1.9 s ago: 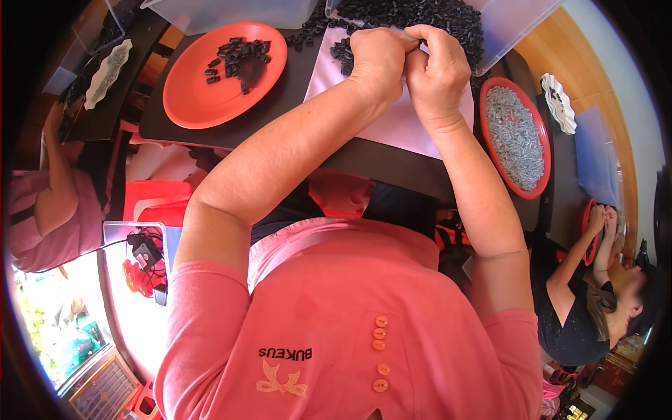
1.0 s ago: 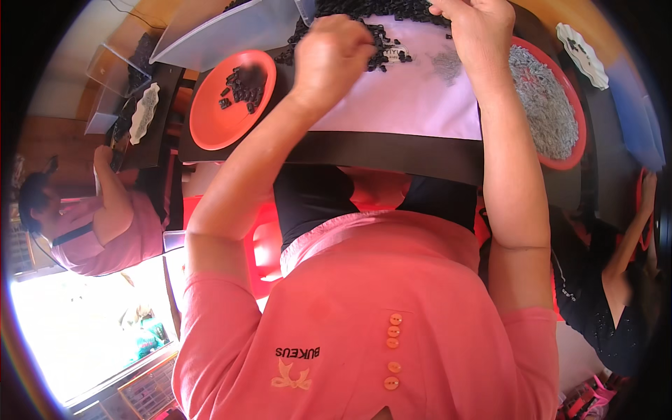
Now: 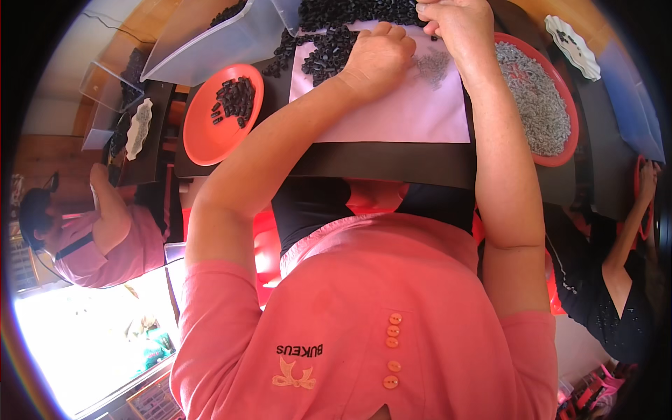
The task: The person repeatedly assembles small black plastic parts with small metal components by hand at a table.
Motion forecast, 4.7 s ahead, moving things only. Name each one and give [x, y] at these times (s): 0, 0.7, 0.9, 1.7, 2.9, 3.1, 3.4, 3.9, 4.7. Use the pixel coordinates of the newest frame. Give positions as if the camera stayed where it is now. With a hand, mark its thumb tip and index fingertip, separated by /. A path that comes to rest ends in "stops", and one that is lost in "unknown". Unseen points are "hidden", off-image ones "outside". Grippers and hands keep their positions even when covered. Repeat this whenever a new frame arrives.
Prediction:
black plastic clip body: hidden hidden hidden hidden [406, 64] [406, 64] [406, 64] [409, 56] [396, 41]
left hand: [405, 58]/[403, 55] [392, 35]/[387, 31] [368, 16]/[358, 20] [381, 25]/[378, 17] [398, 46]/[389, 40] [405, 43]/[397, 40] [407, 58]/[394, 51] [398, 63]/[393, 57] [392, 40]/[390, 44]
right hand: [420, 8]/[418, 2] [398, 21]/[391, 19] [411, 24]/[406, 15] [416, 23]/[410, 14] [408, 29]/[401, 16] [420, 32]/[412, 17] [419, 17]/[415, 5] [417, 15]/[413, 5] [405, 35]/[397, 24]

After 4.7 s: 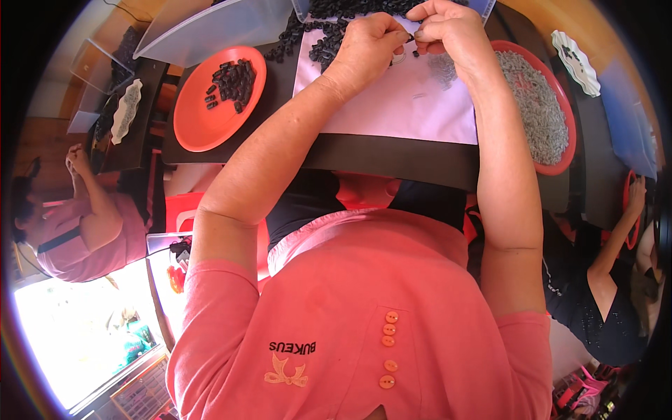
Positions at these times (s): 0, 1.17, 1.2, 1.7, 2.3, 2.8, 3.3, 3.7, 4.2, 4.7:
black plastic clip body: [408, 38] [393, 21] [393, 22] [388, 16] [378, 9] hidden hidden hidden [382, 11] [372, 12]
left hand: [405, 36]/[401, 40] [384, 16]/[391, 24] [383, 16]/[390, 23] [381, 8]/[387, 20] [372, 3]/[379, 15] outside/[373, 3] outside/[363, 2] [370, 2]/[381, 11] [376, 7]/[384, 17] [359, 1]/[369, 12]
right hand: [420, 33]/[413, 21] [422, 34]/[417, 26] [428, 38]/[421, 28] [425, 49]/[417, 48] [421, 49]/[412, 48] [387, 41]/[381, 31] [353, 38]/[342, 34] [372, 46]/[364, 45] [400, 23]/[391, 13] [421, 70]/[418, 62]

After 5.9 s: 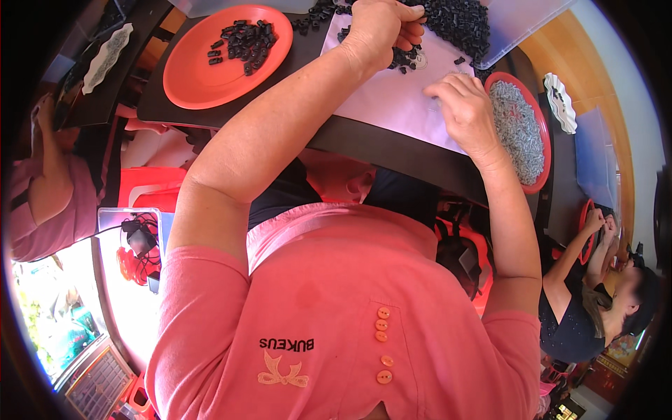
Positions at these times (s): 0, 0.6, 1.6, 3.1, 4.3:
black plastic clip body: [422, 19] hidden [421, 20] [436, 26] [445, 37]
left hand: [416, 6]/[418, 19] [415, 7]/[418, 20] [417, 11]/[421, 23] [425, 19]/[427, 32] [437, 33]/[435, 41]
right hand: [447, 99]/[435, 93] [443, 99]/[434, 97] [440, 84]/[435, 80] [444, 31]/[441, 18] [451, 38]/[450, 27]

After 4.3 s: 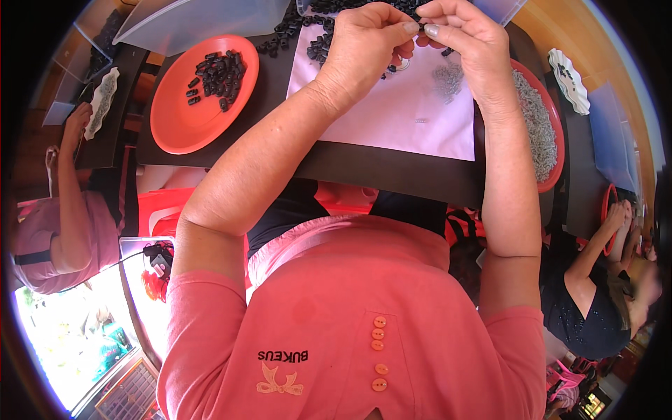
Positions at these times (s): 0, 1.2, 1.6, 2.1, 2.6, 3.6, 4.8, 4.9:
black plastic clip body: [421, 28] [426, 35] [426, 34] [423, 35] [433, 36] [425, 33] [431, 34] [432, 35]
left hand: [412, 26]/[411, 35] [417, 34]/[418, 40] [420, 35]/[421, 39] [417, 42]/[415, 46] [428, 44]/[422, 46] [420, 33]/[417, 36] [429, 44]/[421, 47] [428, 41]/[422, 45]
right hand: [428, 28]/[424, 16] [421, 20]/[413, 12] [435, 30]/[425, 21] [438, 28]/[426, 21] [445, 28]/[437, 12] [434, 30]/[432, 17] [441, 30]/[437, 20] [442, 30]/[442, 25]

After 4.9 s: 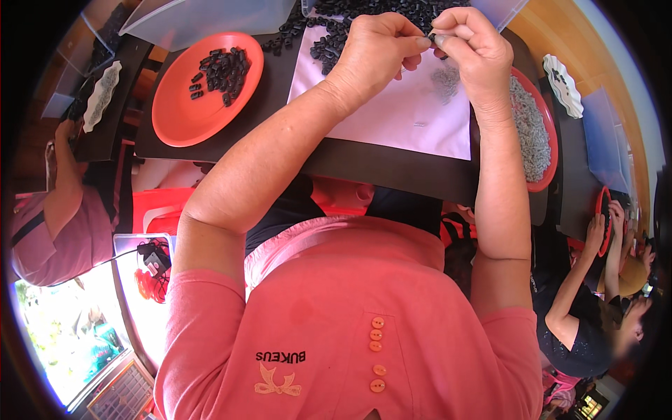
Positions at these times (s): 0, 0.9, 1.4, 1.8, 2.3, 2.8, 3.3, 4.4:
left hand: [427, 44]/[422, 48] [416, 45]/[409, 52] [418, 42]/[415, 47] [416, 43]/[410, 49] [401, 38]/[404, 39] [395, 26]/[395, 30] [354, 69]/[353, 61] [357, 43]/[353, 30]
right hand: [442, 34]/[441, 29] [430, 36]/[415, 30] [432, 35]/[433, 30] [430, 42]/[413, 33] [401, 43]/[395, 32] [404, 39]/[403, 8] [450, 22]/[452, 14] [416, 37]/[413, 33]

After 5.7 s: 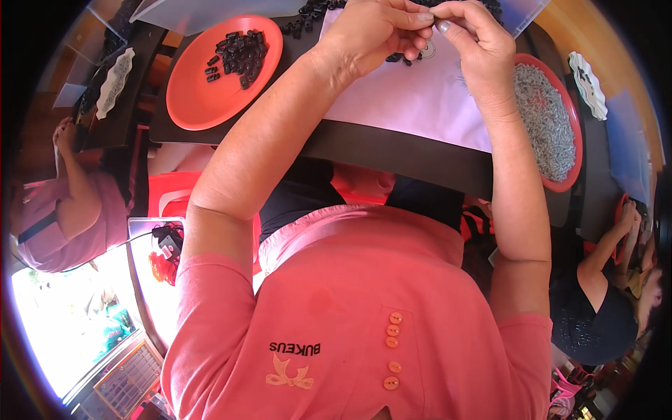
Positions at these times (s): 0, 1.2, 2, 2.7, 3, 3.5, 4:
black plastic clip body: [436, 20] [425, 2] [426, 6] [426, 6] [427, 8] stops
left hand: [424, 12]/[430, 21] outside/[413, 7] [417, 1]/[417, 7] [417, 5]/[417, 12] stops
right hand: [443, 23]/[441, 13] outside/[428, 2] [432, 2]/[422, 8] [437, 5]/outside [435, 6]/outside [431, 5]/[423, 4] [444, 7]/outside

